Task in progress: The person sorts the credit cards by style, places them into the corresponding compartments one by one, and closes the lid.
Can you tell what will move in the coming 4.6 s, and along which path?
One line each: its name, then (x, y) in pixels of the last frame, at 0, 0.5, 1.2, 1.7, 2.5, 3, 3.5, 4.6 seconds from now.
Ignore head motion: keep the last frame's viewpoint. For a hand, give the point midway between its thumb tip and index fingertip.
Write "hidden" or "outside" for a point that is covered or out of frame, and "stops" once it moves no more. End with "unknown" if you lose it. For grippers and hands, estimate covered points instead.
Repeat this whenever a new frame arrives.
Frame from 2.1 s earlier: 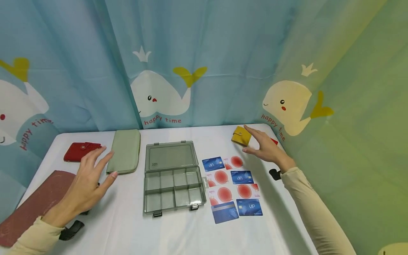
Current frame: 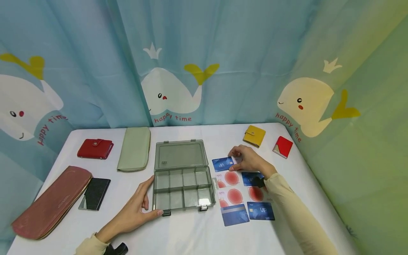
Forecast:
blue VIP card: (223, 164) (223, 163) (223, 164) (224, 164) (223, 157) (210, 158) (195, 160) (170, 171)
right hand: (236, 163) (237, 163) (237, 163) (238, 163) (238, 158) (226, 159) (212, 162) (188, 172)

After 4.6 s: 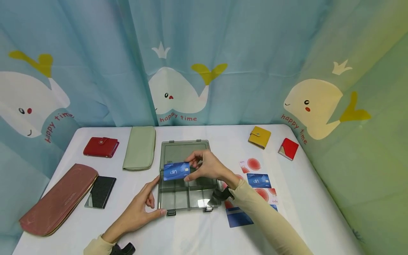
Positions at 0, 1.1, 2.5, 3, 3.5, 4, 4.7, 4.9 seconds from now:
blue VIP card: (177, 171) (176, 178) (175, 182) stops
right hand: (194, 172) (190, 179) (195, 175) (240, 164) (268, 170) (271, 180) (273, 179) (275, 176)

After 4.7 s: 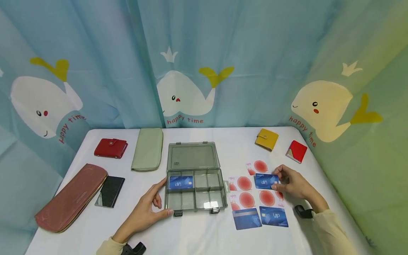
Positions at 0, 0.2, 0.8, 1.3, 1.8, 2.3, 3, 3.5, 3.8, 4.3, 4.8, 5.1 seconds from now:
blue VIP card: (266, 181) (268, 181) (270, 172) (256, 167) (238, 166) (223, 170) (211, 176) (208, 177) (208, 178) (206, 179) stops
right hand: (281, 182) (282, 178) (285, 169) (271, 168) (254, 166) (239, 170) (227, 175) (223, 178) stops

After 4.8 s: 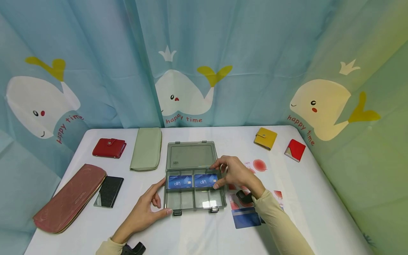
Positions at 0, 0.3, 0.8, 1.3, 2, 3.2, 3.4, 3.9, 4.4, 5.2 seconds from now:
white card with red circles: (256, 166) (256, 166) (256, 166) (256, 166) (256, 166) (258, 169) (258, 169) (258, 168) (253, 165) (221, 168)
right hand: (220, 179) (222, 178) (249, 162) (273, 156) (269, 165) (271, 169) (269, 169) (270, 169) (267, 166) (235, 170)

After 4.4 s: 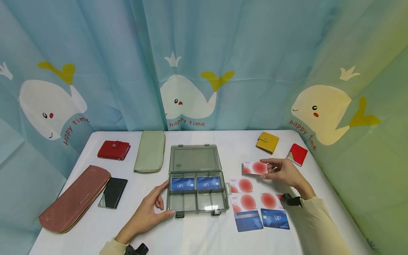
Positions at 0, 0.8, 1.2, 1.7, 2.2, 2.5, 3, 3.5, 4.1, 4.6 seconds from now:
white card with red circles: (255, 168) (224, 170) (209, 178) (197, 187) (191, 192) (188, 194) (187, 195) (186, 198) (185, 201) (182, 202)
right hand: (269, 169) (238, 173) (223, 179) (211, 189) (204, 194) (202, 196) (200, 197) (199, 200) (196, 203) (196, 204)

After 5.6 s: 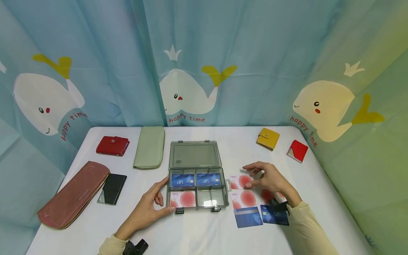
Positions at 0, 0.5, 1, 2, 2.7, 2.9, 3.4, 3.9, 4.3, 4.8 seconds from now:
white card with red circles: (242, 182) (242, 182) (242, 182) (243, 184) (244, 181) (246, 178) (229, 188) (218, 193) (213, 195) (212, 197)
right hand: (252, 178) (253, 181) (255, 181) (254, 183) (256, 180) (259, 179) (243, 189) (230, 194) (225, 195) (224, 197)

